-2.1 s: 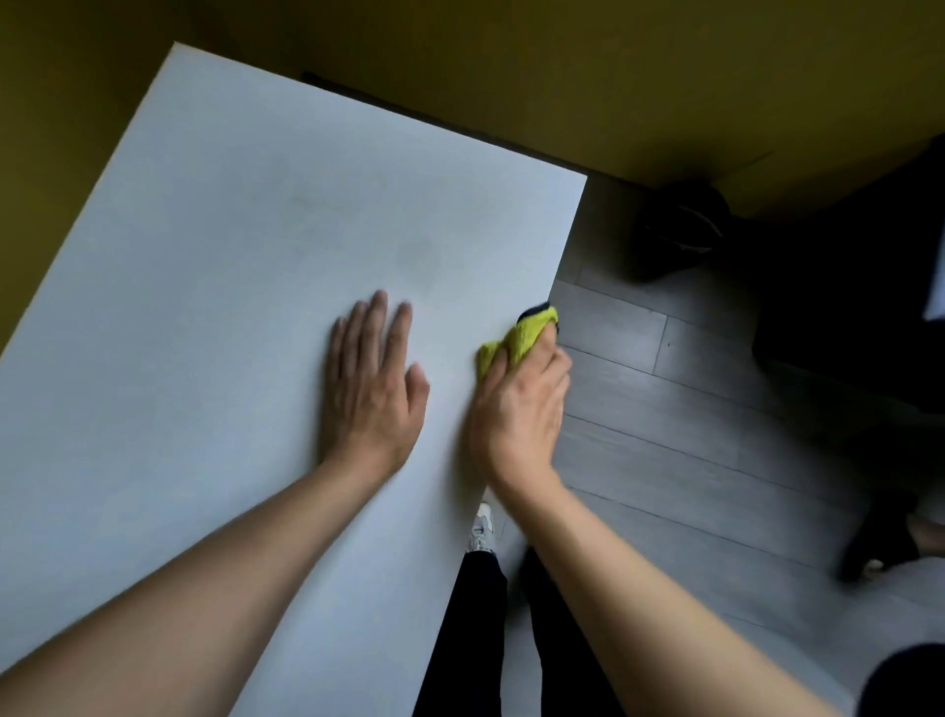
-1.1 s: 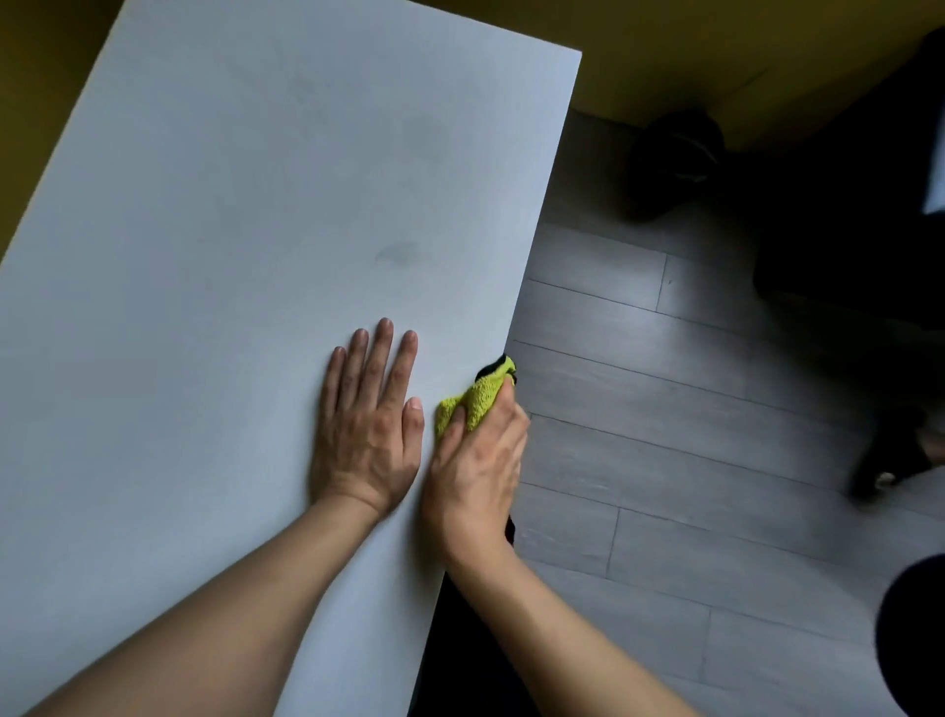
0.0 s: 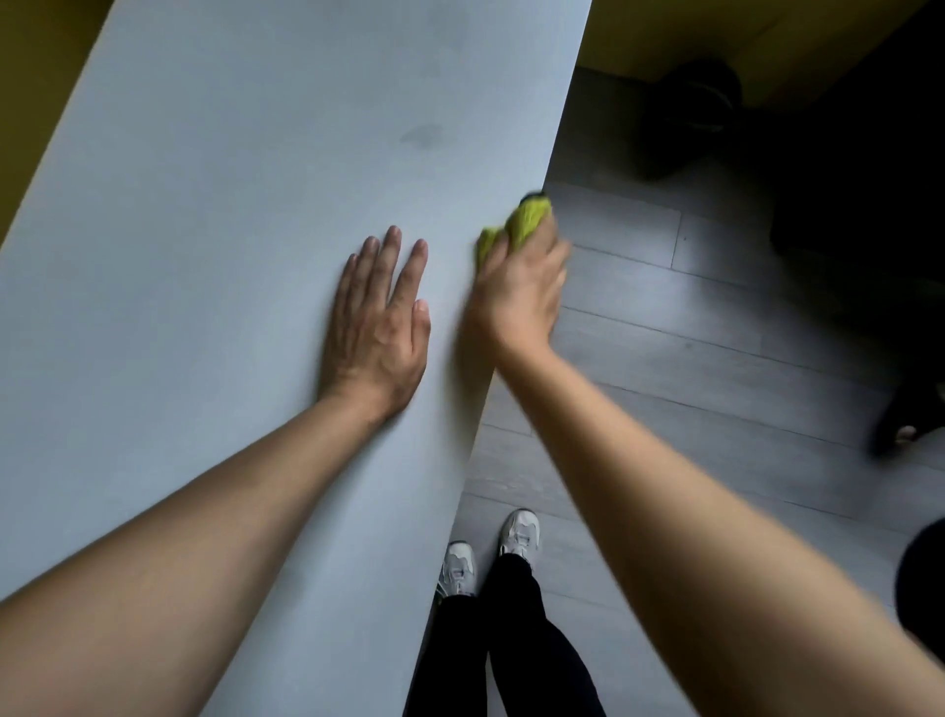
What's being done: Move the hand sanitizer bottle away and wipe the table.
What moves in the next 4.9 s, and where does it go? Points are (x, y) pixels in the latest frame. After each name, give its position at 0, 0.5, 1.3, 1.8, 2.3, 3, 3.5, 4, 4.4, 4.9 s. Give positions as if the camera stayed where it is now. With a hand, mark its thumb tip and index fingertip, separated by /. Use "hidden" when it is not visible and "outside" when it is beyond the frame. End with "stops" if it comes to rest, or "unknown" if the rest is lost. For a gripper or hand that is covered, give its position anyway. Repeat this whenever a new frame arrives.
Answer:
yellow-green cleaning cloth with black trim: (518, 228) (482, 363) (479, 368) (467, 417) (425, 585) (455, 444) outside (390, 681) outside outside
left hand: (416, 298)/(411, 245) (333, 531)/(322, 464) (333, 529)/(320, 463) (328, 554)/(320, 488) outside outside outside outside outside outside
right hand: (501, 231)/(547, 215) (456, 379)/(507, 351) (455, 390)/(504, 365) (446, 440)/(493, 414) (390, 620)/(450, 570) (436, 479)/(480, 453) outside outside/(419, 691) outside outside

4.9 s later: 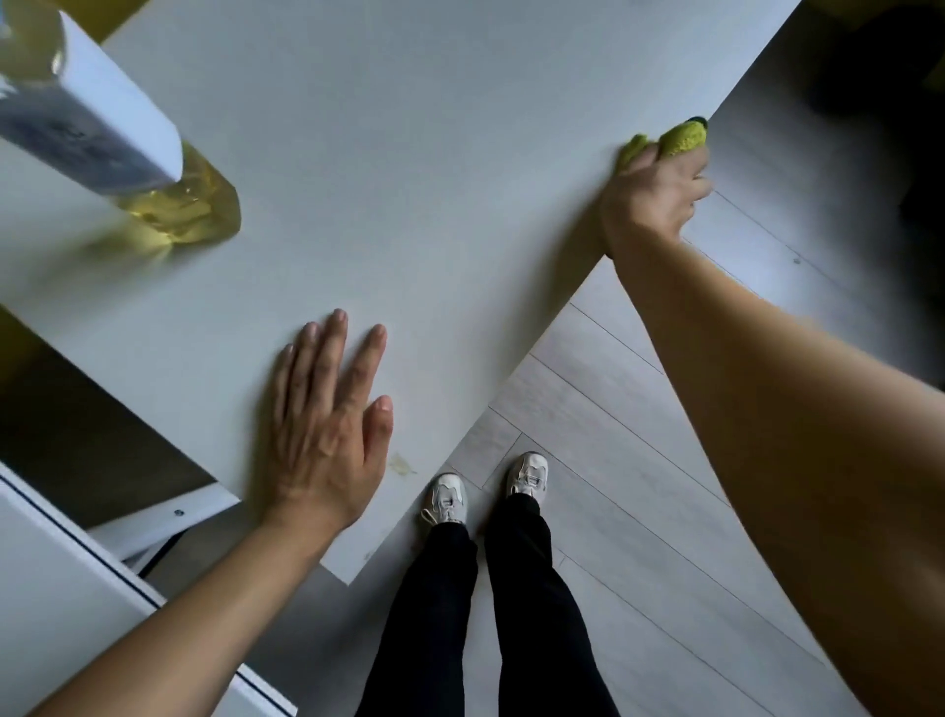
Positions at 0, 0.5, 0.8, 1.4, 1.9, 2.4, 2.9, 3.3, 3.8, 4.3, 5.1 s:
yellow-green cleaning cloth with black trim: (666, 146) (448, 433) (568, 268) (420, 457) (448, 490) (392, 256) (305, 312) (307, 328) (307, 328) (271, 339) (160, 392)
clear bottle of yellow liquid with blue cap: (111, 133) (111, 133) (111, 133) (111, 133) (111, 133) (111, 133) (111, 133) (117, 124) (198, 56) (241, 149) (241, 149)
left hand: (378, 393)/(369, 325) (368, 386)/(367, 325) (368, 388)/(370, 323) (350, 387)/(362, 327) (302, 455)/(306, 392) (321, 475)/(300, 405) (404, 430)/(317, 423) (397, 438)/(308, 426) (407, 421)/(326, 424) (410, 424)/(362, 481) (407, 439)/(360, 483)
right hand: (657, 145)/(692, 155) (418, 442)/(484, 419) (554, 274)/(592, 276) (391, 471)/(455, 447) (422, 516)/(468, 467) (378, 336)/(353, 278) (352, 376)/(274, 363) (140, 189)/(161, 80) (254, 128)/(232, 50) (312, 397)/(237, 392) (133, 466)/(131, 437)

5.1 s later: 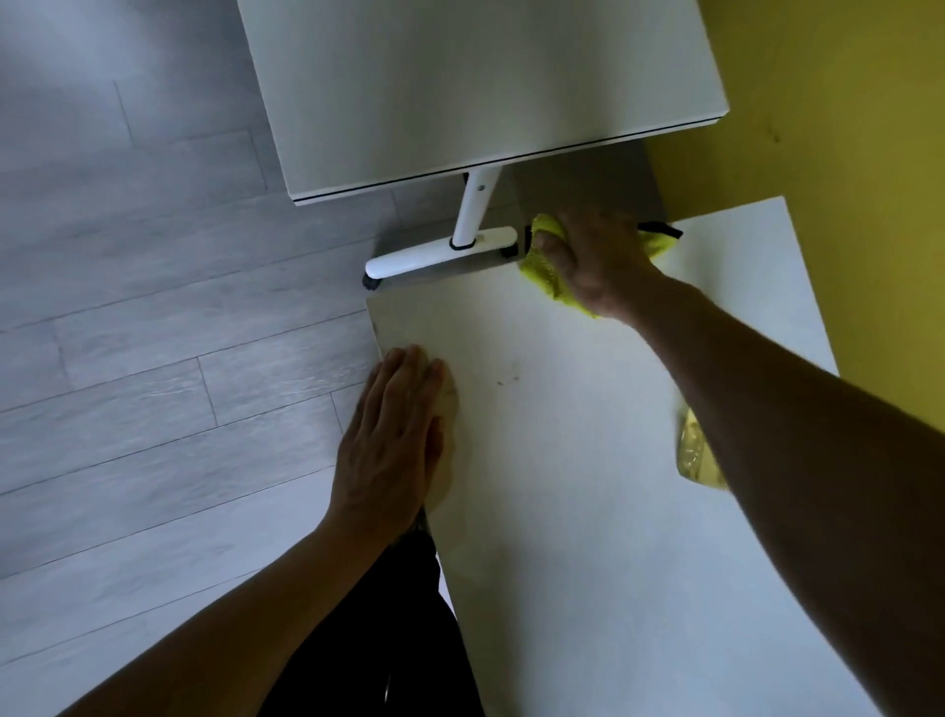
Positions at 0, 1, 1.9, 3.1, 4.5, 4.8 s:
yellow-green cleaning cloth with black trim: (579, 262) (578, 254) (653, 242) (765, 255) (867, 561) (858, 553)
left hand: (432, 414)/(426, 360) (564, 358)/(582, 309) (576, 349)/(594, 309) (701, 328)/(736, 286) (822, 449)/(825, 428) (809, 519)/(832, 500)
right hand: (544, 230)/(561, 230) (538, 257)/(540, 233) (642, 241)/(638, 211) (778, 228)/(797, 215) (909, 547)/(885, 547) (884, 535)/(883, 538)

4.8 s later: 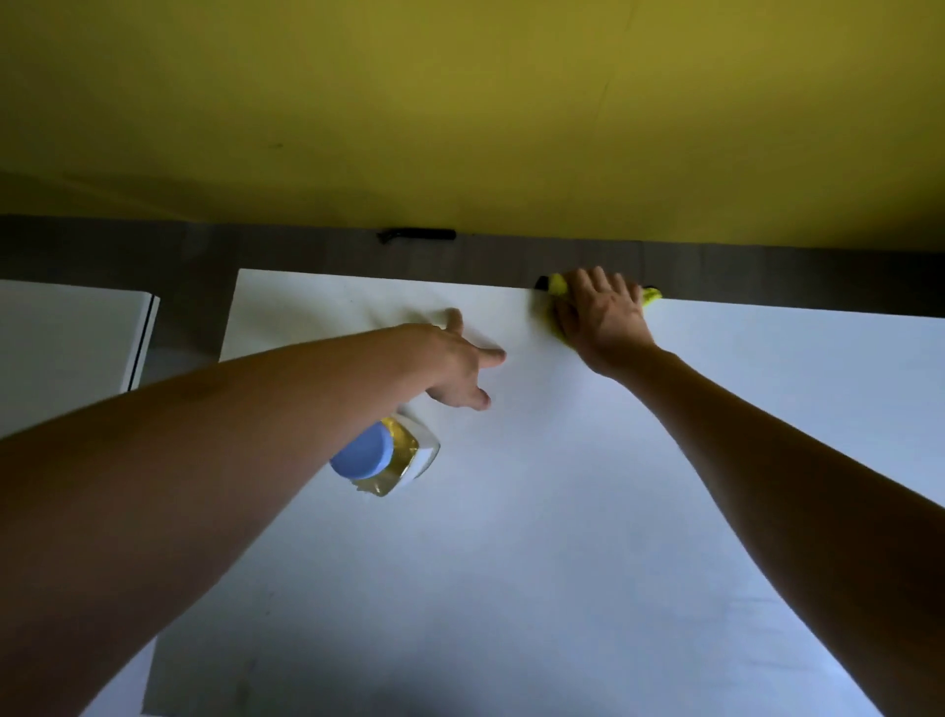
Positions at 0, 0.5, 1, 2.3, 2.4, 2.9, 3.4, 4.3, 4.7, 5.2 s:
yellow-green cleaning cloth with black trim: (591, 302) (628, 305) (613, 300) (735, 314) (819, 315) (628, 307) (879, 326) outside (826, 317) outside
left hand: (488, 395)/(503, 343) (527, 385)/(500, 351) (615, 429)/(588, 369) (617, 425)/(590, 365) (617, 425)/(590, 365) (617, 425)/(591, 364) (623, 424)/(607, 368) (876, 433)/(866, 388) stops
right hand: (557, 302)/(571, 291) (603, 306)/(612, 295) (586, 308)/(594, 285) (714, 314)/(714, 300) (800, 314)/(803, 306) (601, 309)/(609, 283) (864, 320)/(866, 307) outside (810, 317)/(799, 293) outside

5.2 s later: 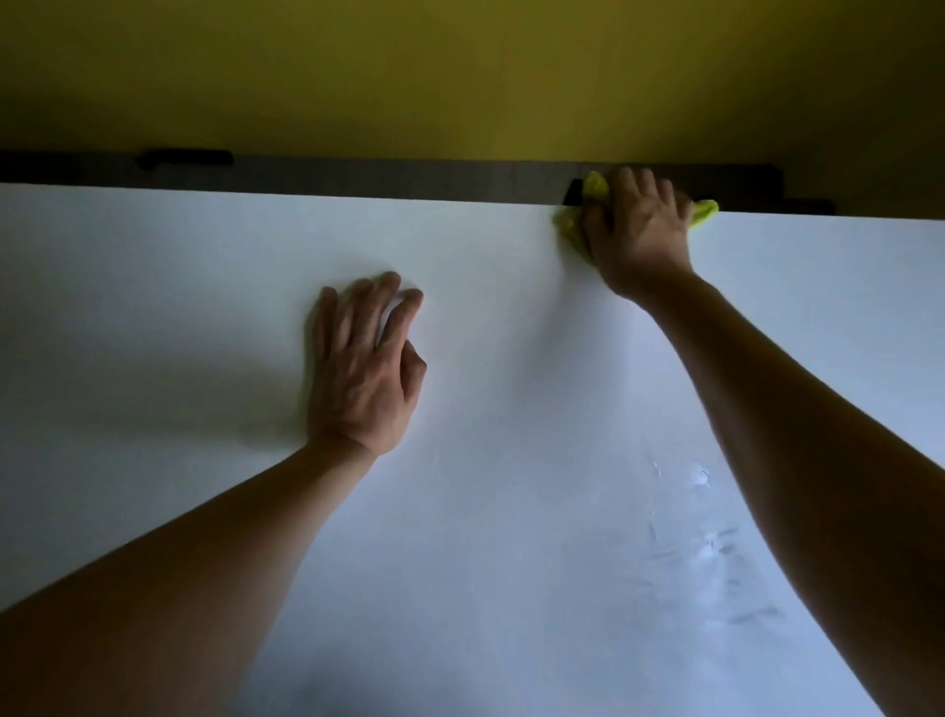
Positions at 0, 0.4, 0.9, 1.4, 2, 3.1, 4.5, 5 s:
yellow-green cleaning cloth with black trim: (623, 213) (431, 213) (633, 213) (581, 216) (693, 219) (790, 219) outside (913, 456)
left hand: (401, 341)/(405, 290) (404, 346)/(405, 287) (404, 344)/(408, 291) (503, 355)/(504, 304) (697, 335)/(689, 285) (739, 349)/(767, 303) (839, 401)/(838, 366) (892, 451)/(809, 457)
right hand: (594, 208)/(611, 201) (396, 210)/(415, 190) (603, 205)/(621, 209) (555, 208)/(565, 197) (670, 211)/(671, 195) (773, 209)/(771, 196) (924, 393)/(928, 350) outside

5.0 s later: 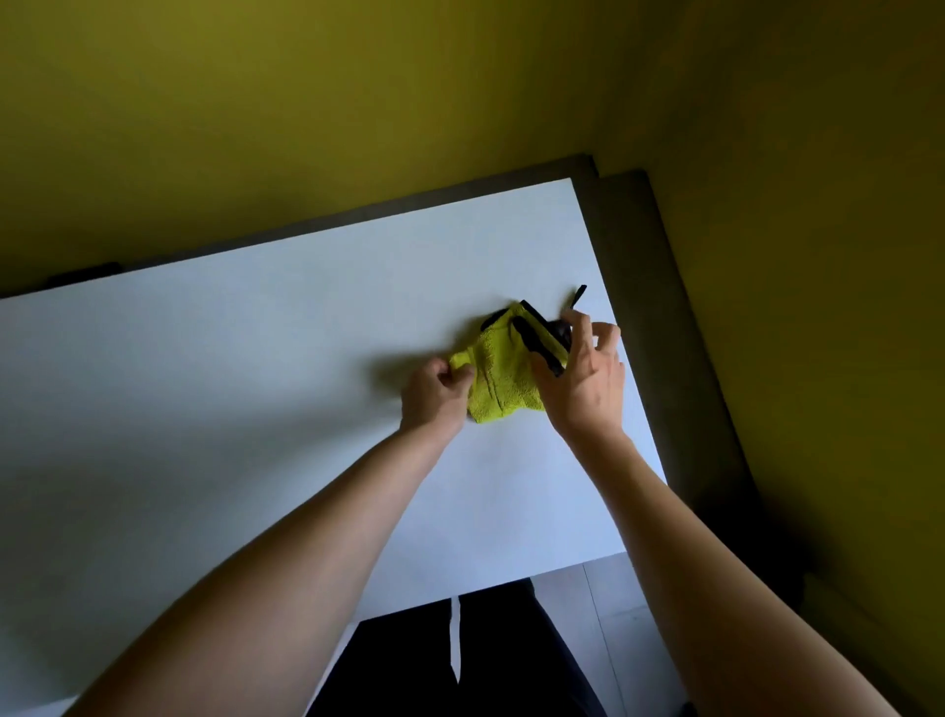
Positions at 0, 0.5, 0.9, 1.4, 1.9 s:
yellow-green cleaning cloth with black trim: (511, 362) (455, 480) (335, 564) (330, 436) (380, 535)
left hand: (481, 362)/(463, 384) (450, 477)/(440, 485) (351, 519)/(360, 512) (251, 466)/(262, 461) (341, 563)/(337, 539)
right hand: (533, 355)/(559, 327) (490, 470)/(493, 400) (416, 524)/(410, 380) (395, 422)/(404, 387) (432, 542)/(424, 516)

